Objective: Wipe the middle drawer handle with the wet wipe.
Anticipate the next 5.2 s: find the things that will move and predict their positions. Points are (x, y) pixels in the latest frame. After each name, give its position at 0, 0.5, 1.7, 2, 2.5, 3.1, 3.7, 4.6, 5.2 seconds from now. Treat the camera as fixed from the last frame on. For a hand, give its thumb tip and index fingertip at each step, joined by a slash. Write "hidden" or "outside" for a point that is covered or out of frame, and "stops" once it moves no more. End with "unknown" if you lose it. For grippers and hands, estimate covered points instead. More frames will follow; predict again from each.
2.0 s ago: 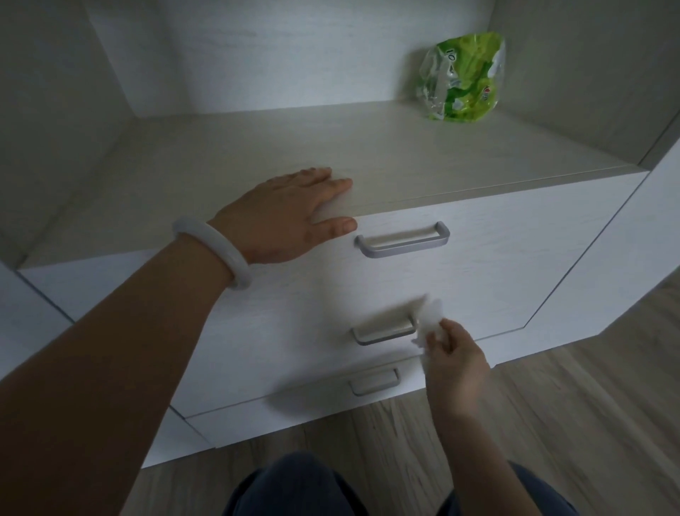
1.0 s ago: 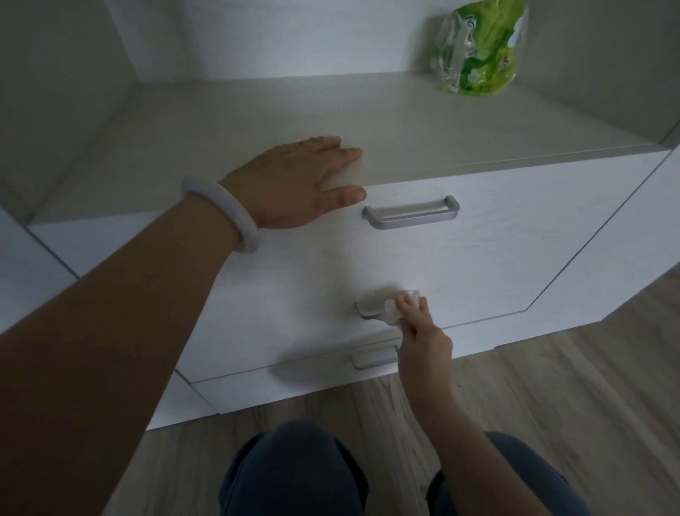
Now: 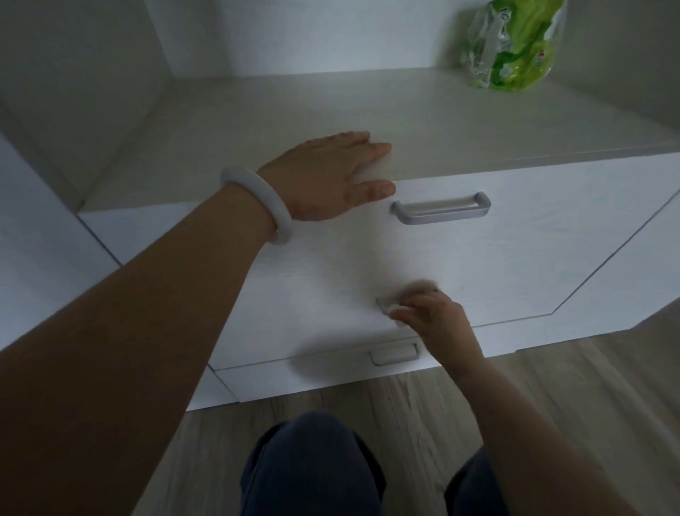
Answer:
white wet wipe: (394, 311) (394, 306) (388, 307) (451, 297) (428, 300) (402, 303) (395, 304) (394, 325) (394, 338)
right hand: (393, 312)/(397, 314) (399, 308)/(404, 308) (394, 313)/(389, 301) (428, 312)/(406, 295) (398, 321)/(384, 306) (422, 329)/(400, 307) (391, 313)/(403, 312) (374, 315)/(387, 311) (397, 316)/(398, 309)

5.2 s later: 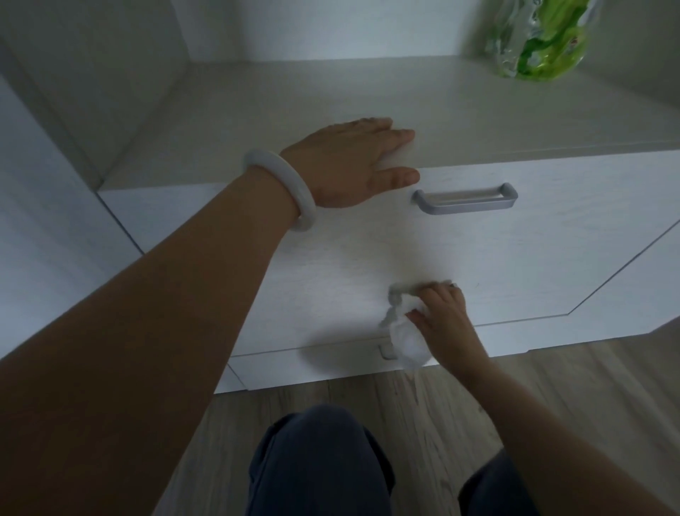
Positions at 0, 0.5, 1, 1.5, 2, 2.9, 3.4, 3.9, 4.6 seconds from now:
white wet wipe: (407, 332) (423, 333) (417, 310) (404, 330) (469, 320) (403, 382) (405, 352) (392, 354) (379, 351)
left hand: (414, 172)/(410, 125) (413, 172)/(408, 125) (414, 171)/(409, 123) (412, 171)/(410, 124) (413, 174)/(412, 126) (401, 358)/(381, 353) (390, 369)/(378, 366) (382, 352)/(380, 354) (391, 353)/(386, 358)
right hand: (411, 309)/(412, 302) (420, 305)/(406, 309) (420, 307)/(408, 306) (421, 334)/(402, 303) (498, 324)/(487, 296) (413, 347)/(417, 356) (398, 348)/(401, 353) (403, 350)/(400, 354) (390, 350)/(382, 354)

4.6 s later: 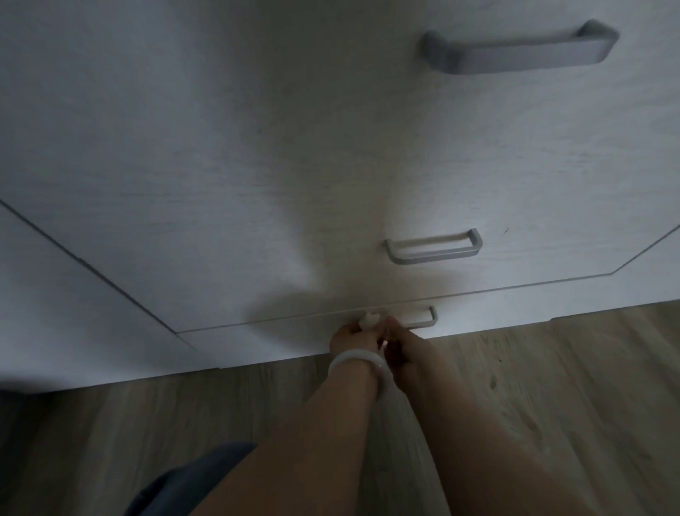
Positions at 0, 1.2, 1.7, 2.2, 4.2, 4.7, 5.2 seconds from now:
white wet wipe: (372, 321) (383, 327) (383, 325) (385, 324) (403, 341) (386, 332) (393, 331)
left hand: (387, 324)/(381, 330) (384, 331)/(376, 334) (387, 326)/(377, 331) (384, 328)/(377, 333) (375, 315)/(391, 333) (374, 319)/(371, 322) (382, 321)/(380, 325)
right hand: (386, 320)/(376, 325) (392, 327)/(389, 326) (384, 325)/(378, 325) (392, 325)/(395, 324) (436, 314)/(428, 320) stops

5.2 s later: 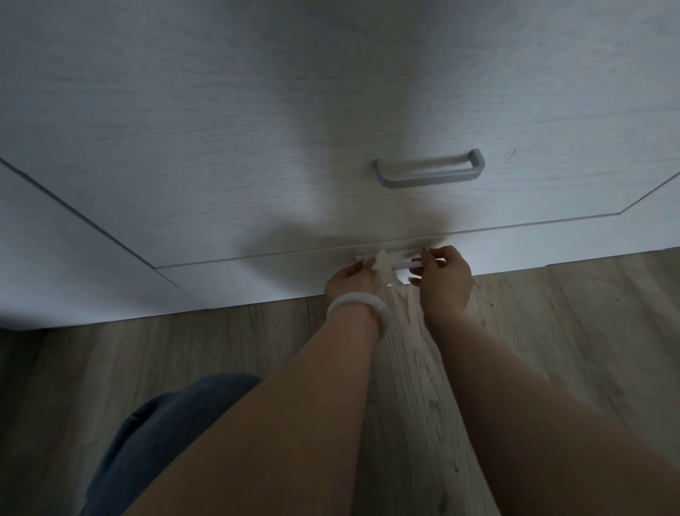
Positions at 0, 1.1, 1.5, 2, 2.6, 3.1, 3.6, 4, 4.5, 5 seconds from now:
white wet wipe: (384, 270) (389, 264) (403, 260) (390, 262) (386, 286) (433, 258) (417, 266) (388, 278) (407, 273) (406, 263)
left hand: (372, 260)/(370, 265) (384, 261)/(381, 267) (409, 257)/(397, 273) (386, 262)/(378, 268) (383, 280)/(382, 283) (381, 270)/(373, 263) (375, 263)/(367, 263) (377, 263)/(378, 273) (362, 276)/(377, 272) (380, 274)/(381, 273)
right hand: (428, 253)/(422, 258) (427, 253)/(423, 259) (424, 254)/(424, 257) (426, 251)/(425, 256) (388, 274)/(372, 294) (426, 254)/(432, 262) (413, 258)/(414, 261) (386, 264)/(385, 266) (408, 257)/(405, 255) (406, 258)/(406, 258)

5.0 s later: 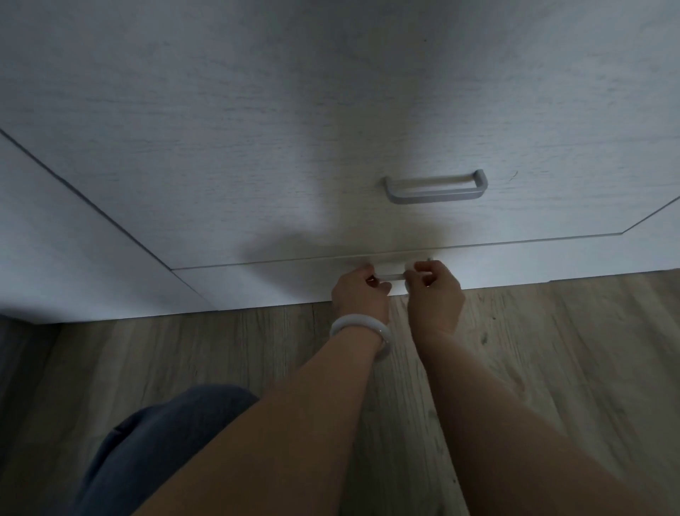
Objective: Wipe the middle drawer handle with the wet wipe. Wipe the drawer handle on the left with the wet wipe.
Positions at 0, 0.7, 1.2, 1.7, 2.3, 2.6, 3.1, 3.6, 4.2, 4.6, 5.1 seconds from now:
white wet wipe: (410, 275) (403, 281) (421, 273) (395, 279) (381, 270) (377, 271) (391, 312) outside hidden hidden hidden
left hand: (385, 284)/(386, 283) (385, 277)/(382, 286) (380, 274)/(386, 274) (370, 282)/(385, 276) (373, 274)/(391, 273) (380, 280)/(391, 266) (357, 333)/(345, 312) outside unknown
right hand: (410, 270)/(410, 269) (402, 275)/(403, 266) (423, 270)/(423, 262) (404, 273)/(398, 264) (382, 268)/(380, 272) (379, 267)/(380, 267) (383, 318)/(379, 303) outside unknown

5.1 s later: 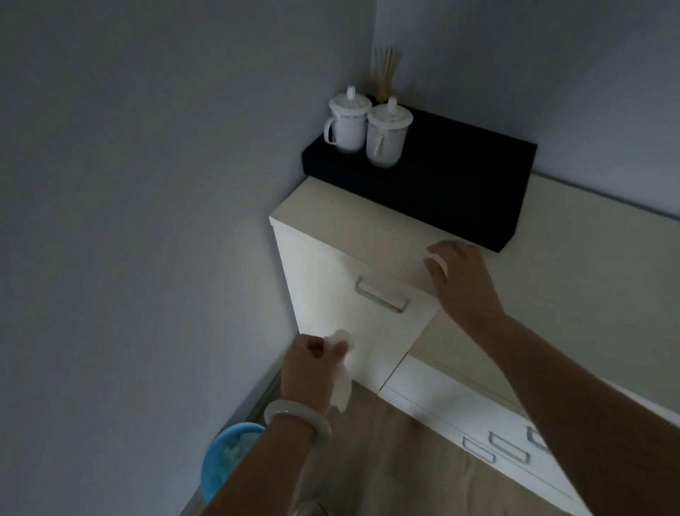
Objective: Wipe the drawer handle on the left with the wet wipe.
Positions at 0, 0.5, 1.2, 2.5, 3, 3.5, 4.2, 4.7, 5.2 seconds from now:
white wet wipe: (340, 370) (354, 308) (371, 303) (408, 318) (407, 311) (400, 311) (333, 290) (353, 290) (363, 300)
left hand: (344, 336)/(339, 348) (341, 279)/(344, 290) (369, 283)/(374, 288) (407, 308)/(399, 310) (408, 305)/(401, 311) (399, 301)/(390, 305) (347, 288)/(339, 290) (353, 276)/(358, 282) (363, 287)/(360, 288)
right hand: (432, 261)/(434, 253) (419, 257)/(416, 240) stops

